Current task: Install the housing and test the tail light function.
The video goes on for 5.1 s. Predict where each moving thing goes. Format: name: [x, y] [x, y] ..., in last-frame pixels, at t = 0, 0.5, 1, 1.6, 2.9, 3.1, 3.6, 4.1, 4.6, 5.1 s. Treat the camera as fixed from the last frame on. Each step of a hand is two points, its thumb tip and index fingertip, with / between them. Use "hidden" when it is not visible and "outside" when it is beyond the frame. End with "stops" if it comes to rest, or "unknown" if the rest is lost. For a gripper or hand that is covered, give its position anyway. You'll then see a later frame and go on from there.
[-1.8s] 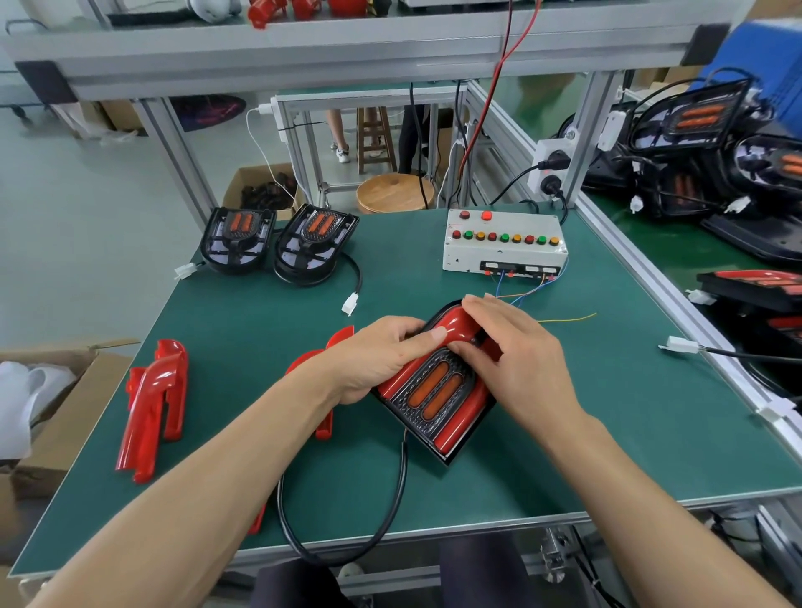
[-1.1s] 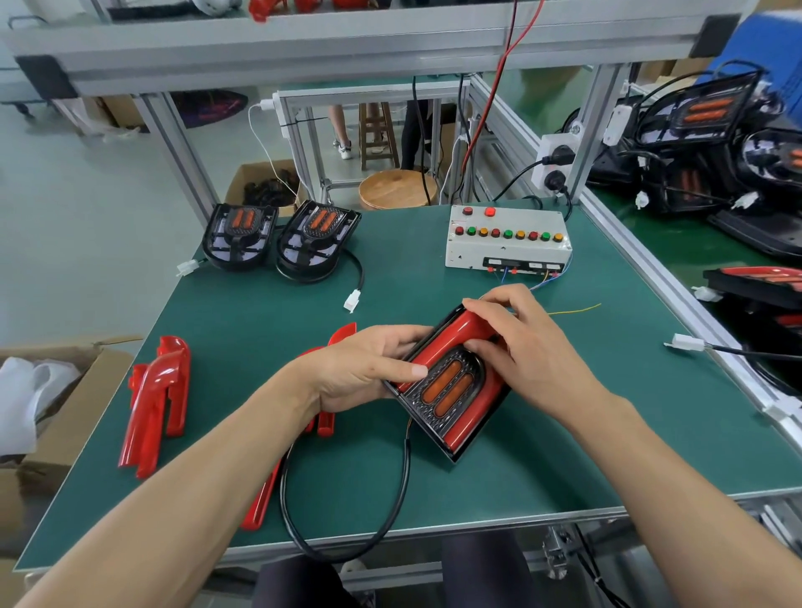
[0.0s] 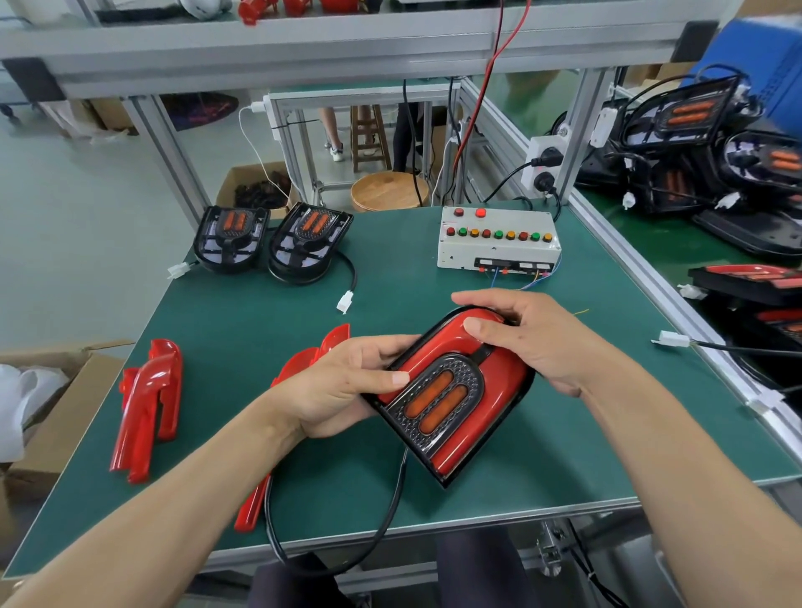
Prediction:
red and black tail light with cable: [449, 392] [450, 392] [455, 391] [459, 359] [450, 370] [450, 370] [446, 365] [445, 373] [440, 385] [441, 384]
left hand: [413, 381]/[445, 349] [414, 378]/[447, 343] [415, 380]/[450, 342] [408, 327]/[424, 327] [395, 322]/[411, 324] [396, 320]/[410, 323] [389, 327]/[407, 329] [390, 334]/[407, 339] [472, 314]/[445, 337] [476, 320]/[461, 341]
right hand: [463, 325]/[452, 296] [478, 306]/[452, 303] [477, 318]/[456, 303] [495, 304]/[487, 289] [491, 321]/[476, 323] [492, 320]/[477, 325] [490, 311]/[471, 321] [484, 315]/[471, 326] [467, 311]/[456, 325] [484, 307]/[461, 330]

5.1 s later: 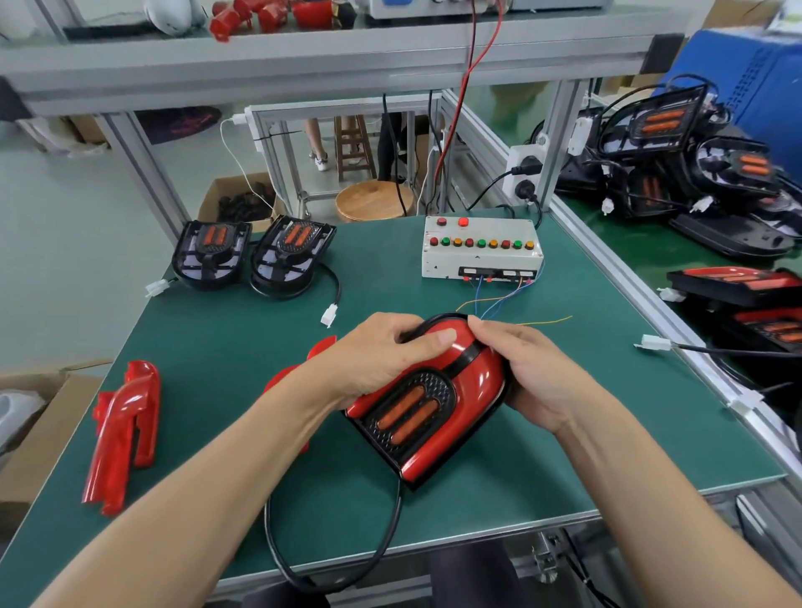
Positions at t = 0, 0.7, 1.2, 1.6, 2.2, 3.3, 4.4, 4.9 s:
red and black tail light with cable: [426, 399] [427, 398] [431, 395] [430, 396] [450, 394] [479, 386] [550, 414] [549, 422]
left hand: [458, 333]/[445, 353] [461, 333]/[447, 348] [465, 328]/[448, 348] [461, 326]/[447, 349] [436, 364]/[440, 372] [436, 408]/[450, 395] [368, 373]/[358, 378] [342, 320]/[343, 327]
right hand: [466, 320]/[445, 342] [458, 323]/[438, 332] [455, 319]/[445, 327] [454, 318]/[446, 327] [466, 306]/[455, 328] [485, 322]/[488, 321] [578, 357]/[590, 396] [582, 377]/[604, 408]

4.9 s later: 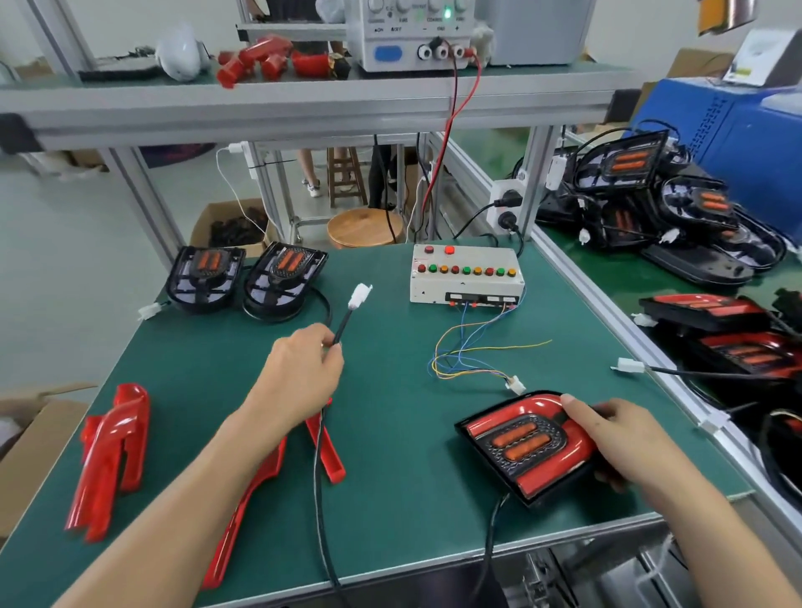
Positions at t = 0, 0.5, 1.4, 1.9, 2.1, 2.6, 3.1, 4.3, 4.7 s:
red and black tail light with cable: [531, 443] [462, 451] stops
colored test wires with white connector: [469, 356] [469, 356] [505, 367] [514, 338] stops
left hand: [333, 343]/[334, 351] [428, 349]/[426, 358] [511, 369]/[515, 364] [526, 348]/[532, 349] [517, 339]/[527, 337] [510, 344]/[522, 335] [509, 358]/[524, 340] [519, 355]/[524, 348] [516, 354]/[521, 343]
right hand: [561, 399]/[583, 428] [502, 388]/[509, 430] [562, 338]/[566, 353] [548, 351]/[556, 373] [543, 348]/[547, 371] [541, 345]/[541, 368] [539, 356]/[550, 378] [538, 348]/[537, 371] [532, 349]/[530, 355]

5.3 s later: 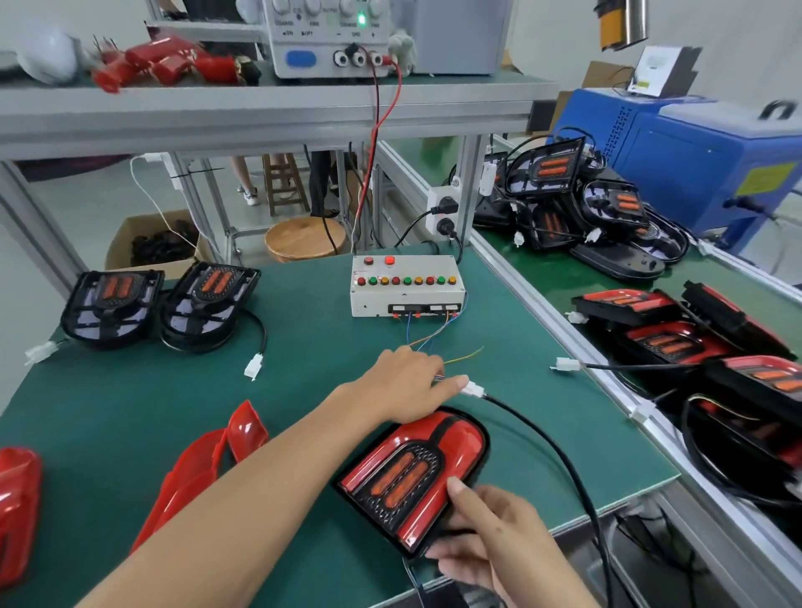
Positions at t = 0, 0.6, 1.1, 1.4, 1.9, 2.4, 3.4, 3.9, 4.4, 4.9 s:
red and black tail light with cable: [411, 476] [392, 484] [387, 482] [389, 482] [400, 457] [400, 460] [402, 458] [404, 460] [405, 458] [396, 465]
colored test wires with white connector: [436, 351] [411, 361] stops
left hand: [462, 376]/[429, 389] [400, 305]/[402, 335] [361, 312]/[371, 293] [354, 310]/[365, 285] [351, 309]/[364, 285] [356, 300]/[378, 271] [358, 301]/[387, 278] [410, 296]/[437, 272] [413, 298]/[442, 277] [432, 299]/[445, 286]
right hand: [442, 485]/[438, 512] [426, 495]/[425, 508] [413, 502]/[406, 495] [438, 482]/[414, 471] [449, 470]/[420, 464] [448, 471]/[421, 465] [450, 468]/[422, 465] [450, 464]/[423, 461] [451, 465]/[423, 458] [441, 468]/[417, 469]

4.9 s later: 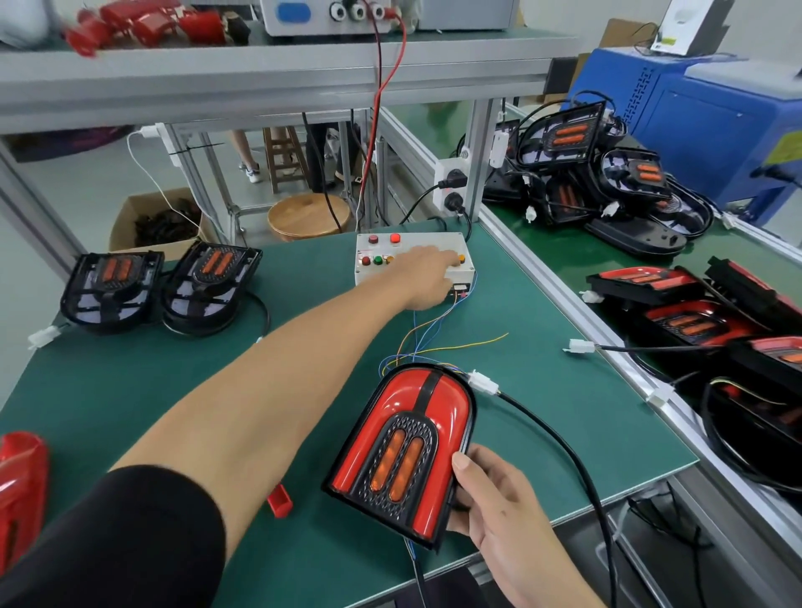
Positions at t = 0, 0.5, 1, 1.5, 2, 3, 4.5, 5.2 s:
red and black tail light with cable: [403, 453] [396, 462] [399, 462] [395, 459] [396, 456] [396, 458] [398, 474] [398, 474]
colored test wires with white connector: [420, 346] [444, 362] [462, 364] [452, 352] [452, 352] [452, 352] [448, 335] [454, 332]
left hand: [440, 280]/[454, 265] [454, 339]/[449, 337] [509, 308]/[507, 313] [429, 273]/[439, 268] [430, 284]/[449, 255] [423, 299]/[452, 254] [502, 381]/[508, 380] [501, 398]/[506, 398]
right hand: [450, 456]/[425, 456] [440, 454]/[421, 471] [441, 453]/[419, 467] [440, 457]/[417, 465] [439, 458]/[421, 465] [437, 449]/[426, 468] [521, 391]/[538, 404] [532, 419]/[561, 429]

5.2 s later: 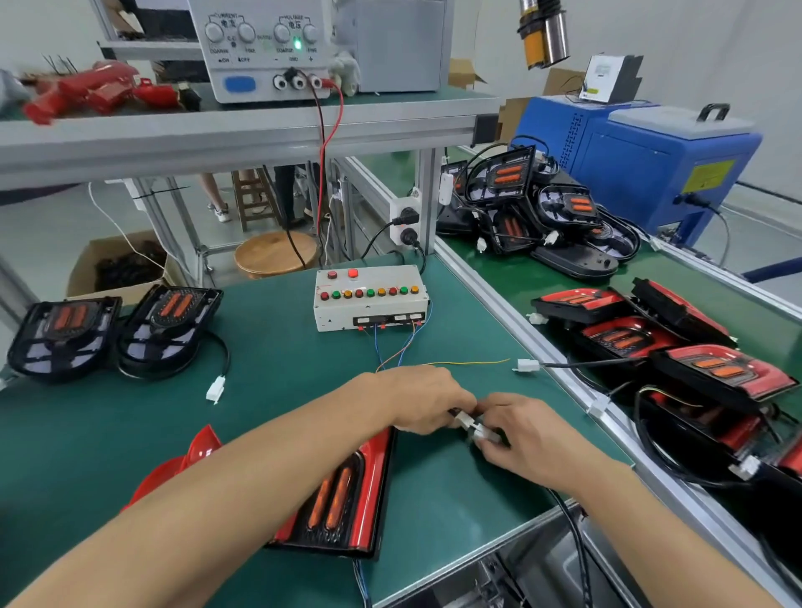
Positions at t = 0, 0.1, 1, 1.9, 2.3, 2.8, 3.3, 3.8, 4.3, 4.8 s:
red and black tail light with cable: [341, 496] [341, 496] [337, 489] [351, 488] [360, 491] [375, 491] [538, 472] outside outside outside
colored test wires with white connector: [409, 359] [407, 359] [402, 379] stops
left hand: [452, 419]/[458, 419] [453, 425]/[460, 420] [341, 454]/[280, 491] [309, 462]/[298, 499] [329, 488]/[318, 505] [341, 502]/[317, 482] [501, 489]/[471, 443] [774, 369]/[772, 377] [722, 404]/[787, 388] [725, 408]/[716, 360]
right hand: [481, 437]/[506, 444] [479, 437]/[506, 443] [437, 399]/[427, 396] [337, 603]/outside outside [441, 523]/[441, 505] [569, 506]/[572, 467] outside outside outside

